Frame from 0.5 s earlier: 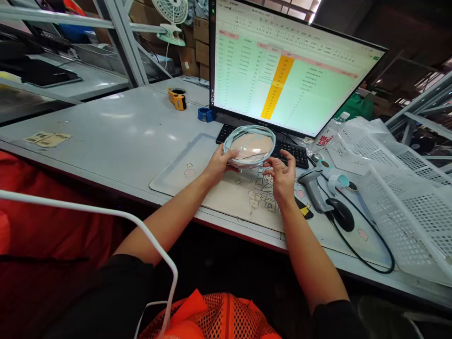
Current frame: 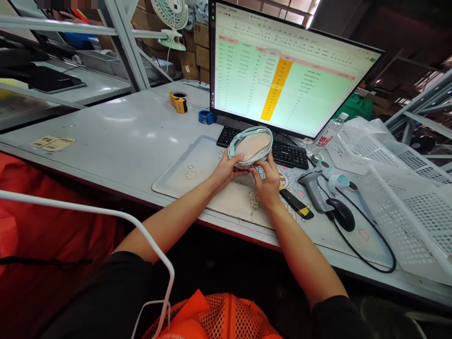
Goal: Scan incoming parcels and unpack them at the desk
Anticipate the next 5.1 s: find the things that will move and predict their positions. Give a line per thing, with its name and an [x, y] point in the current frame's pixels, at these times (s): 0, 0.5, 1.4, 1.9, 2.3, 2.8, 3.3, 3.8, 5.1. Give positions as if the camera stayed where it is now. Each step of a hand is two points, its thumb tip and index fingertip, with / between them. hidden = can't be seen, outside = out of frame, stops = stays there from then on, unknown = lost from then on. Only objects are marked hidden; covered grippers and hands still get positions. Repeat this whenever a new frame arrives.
clear zip pouch with light blue trim: [251, 148] [258, 165] [244, 207] [242, 183] [241, 173] [220, 172] [205, 172] stops
beige bra pads: [251, 148] [259, 165] [244, 207] [243, 179] [236, 181] [277, 151] [252, 173] [255, 160] [256, 167]
left hand: [246, 154]/[239, 144] [240, 166]/[249, 151] [251, 187]/[250, 171] [243, 193]/[242, 175] [248, 158]/[233, 167] [229, 172]/[219, 159] [247, 181]/[251, 156] [245, 160]/[243, 158] [269, 183]/[257, 170]
right hand: [252, 167]/[252, 166] [290, 160]/[288, 163] [247, 185]/[248, 183] [263, 164]/[264, 168] [234, 193]/[232, 173] [285, 160]/[282, 157] [277, 176]/[250, 169] [252, 177]/[258, 155] [274, 161]/[253, 166]

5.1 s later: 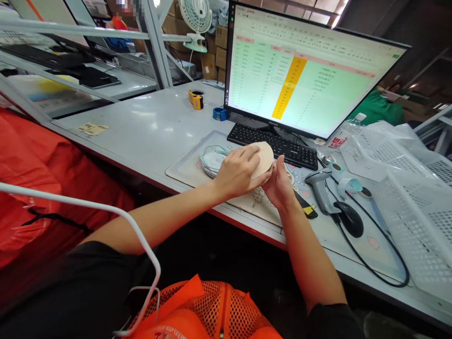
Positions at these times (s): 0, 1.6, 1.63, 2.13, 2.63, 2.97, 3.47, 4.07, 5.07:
clear zip pouch with light blue trim: [214, 160] [214, 160] [214, 160] [226, 165] [244, 172] [244, 173] [244, 173] [241, 175] [232, 166]
beige bra pads: [259, 159] [256, 163] [257, 162] [261, 167] [241, 172] [242, 172] [242, 171] [240, 173] hidden
left hand: [271, 175]/[261, 163] [257, 180]/[242, 141] [253, 178]/[238, 139] [225, 173]/[219, 152] [241, 190]/[234, 159] [233, 184]/[232, 164] [234, 181]/[233, 163] [229, 181]/[232, 164] [262, 170]/[261, 158]
right hand: [276, 153]/[257, 158] [263, 163]/[271, 151] [267, 161]/[276, 151] [268, 162]/[275, 157] unknown

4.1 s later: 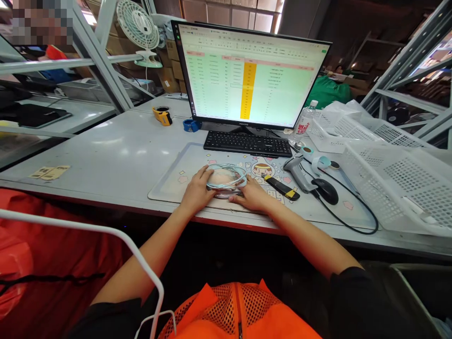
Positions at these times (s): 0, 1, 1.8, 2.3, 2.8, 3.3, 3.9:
clear zip pouch with light blue trim: [226, 178] [212, 173] [205, 171] stops
beige bra pads: [225, 177] hidden [204, 170] stops
roll of label stickers: [321, 162] [327, 163] [322, 167] [325, 165] [330, 162] [333, 161] hidden
left hand: [215, 187]/[215, 171] [242, 170]/[239, 159] [306, 167]/[307, 170] [317, 164]/[317, 166] [322, 164]/[320, 166] [324, 164]/[324, 166] [276, 165]/[276, 165]
right hand: [230, 197]/[230, 177] [321, 173]/[319, 171] [310, 172]/[311, 167] [320, 165]/[316, 167] [323, 166]/[321, 168] unknown

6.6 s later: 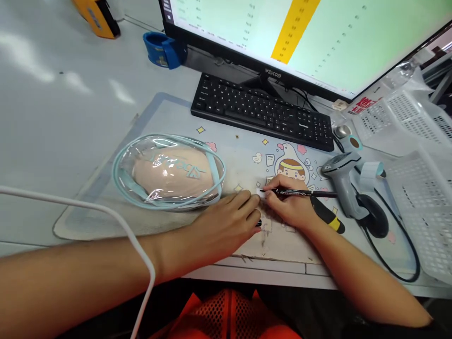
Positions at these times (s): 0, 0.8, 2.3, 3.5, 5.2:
clear zip pouch with light blue trim: [169, 172] [169, 172] [169, 172] [169, 172] [179, 173]
small white label sticker: [261, 193] [260, 194] [263, 194] [276, 230] hidden
black marker pen: [298, 193] [298, 197] [306, 197] [315, 151] [293, 155]
left hand: [260, 228]/[253, 217] [259, 228]/[252, 216] [260, 227]/[253, 217] [262, 221]/[242, 184] [178, 196]/[174, 162]
right hand: [267, 192]/[265, 194] [267, 195]/[265, 199] [272, 194]/[269, 197] [305, 155]/[308, 146] [168, 165]/[184, 164]

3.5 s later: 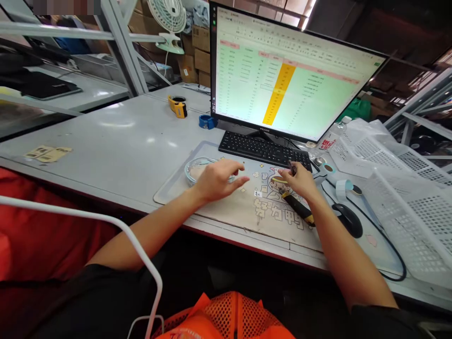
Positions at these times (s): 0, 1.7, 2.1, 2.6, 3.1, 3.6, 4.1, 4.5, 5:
clear zip pouch with light blue trim: [200, 170] [213, 175] [215, 178] [215, 176] [231, 229] [232, 271] outside outside outside
beige bra pads: hidden hidden [217, 174] [217, 174] [232, 228] [233, 269] outside outside outside
small white label sticker: [258, 193] hidden hidden hidden hidden hidden outside outside outside
black marker pen: [292, 169] [279, 172] stops
left hand: [249, 181]/[243, 174] [211, 186]/[211, 170] [213, 191]/[213, 174] [212, 177]/[207, 164] [220, 230]/[235, 180] [224, 268]/[253, 199] outside/[256, 265] outside/[251, 270] outside/[250, 298]
right hand: [281, 169]/[286, 166] [208, 171]/[215, 171] [229, 190]/[232, 187] [237, 188]/[239, 185] [251, 196]/[245, 195] [240, 245]/[213, 253] [242, 322]/[226, 329] outside/[232, 330] [247, 329]/[250, 333]

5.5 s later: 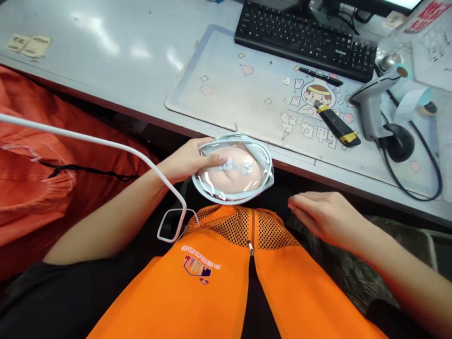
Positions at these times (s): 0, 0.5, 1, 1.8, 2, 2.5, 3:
clear zip pouch with light blue trim: [233, 169] [243, 200] [242, 158] [263, 115] [260, 116] [275, 117] [275, 121]
beige bra pads: [234, 169] [242, 201] [241, 159] [265, 115] [261, 116] [276, 116] [275, 120]
small white label sticker: [227, 164] [239, 196] [233, 152] [256, 111] [256, 107] [272, 105] [273, 110]
left hand: [232, 162]/[227, 157] [245, 193]/[239, 173] [233, 125]/[222, 137] [254, 85]/[245, 91] [267, 81]/[256, 92] [281, 80]/[274, 85] [261, 27]/[256, 22]
right hand: [296, 202]/[294, 207] [277, 175]/[265, 174] [291, 177]/[290, 184] [246, 175]/[242, 167] [382, 133]/[377, 126] [393, 133]/[397, 121] [389, 134]/[401, 119]

